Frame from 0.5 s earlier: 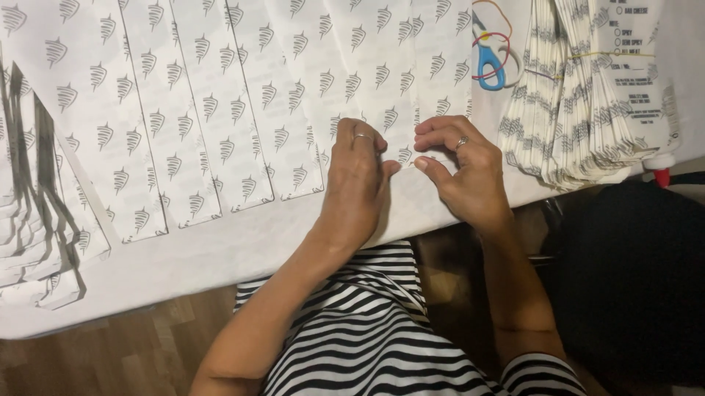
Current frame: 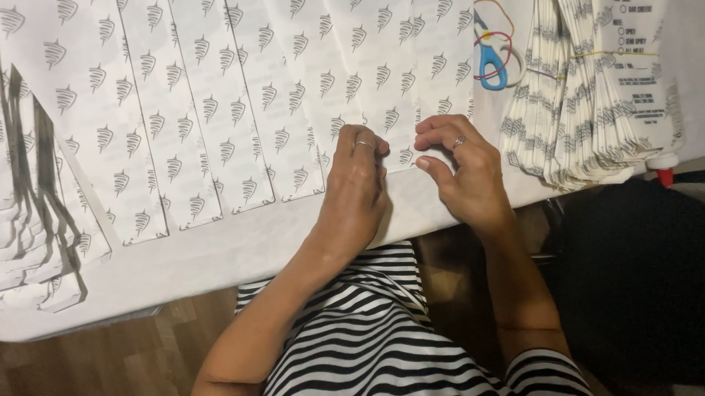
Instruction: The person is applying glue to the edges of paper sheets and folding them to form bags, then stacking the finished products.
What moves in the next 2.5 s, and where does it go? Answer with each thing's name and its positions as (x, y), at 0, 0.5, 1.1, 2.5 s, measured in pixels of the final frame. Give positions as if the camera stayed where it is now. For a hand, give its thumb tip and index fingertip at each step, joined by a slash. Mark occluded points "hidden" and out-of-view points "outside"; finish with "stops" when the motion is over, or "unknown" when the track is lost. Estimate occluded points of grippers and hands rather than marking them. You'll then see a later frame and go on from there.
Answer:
white printed paper bag sheet: (378, 81) (379, 81) (380, 81) (323, 90)
left hand: (381, 165)/(384, 154) (388, 169)/(389, 156) (388, 169)/(388, 156) (346, 186)/(337, 179)
right hand: (416, 155)/(418, 147) (416, 160)/(417, 147) (413, 154)/(415, 145) (362, 179)/(362, 174)

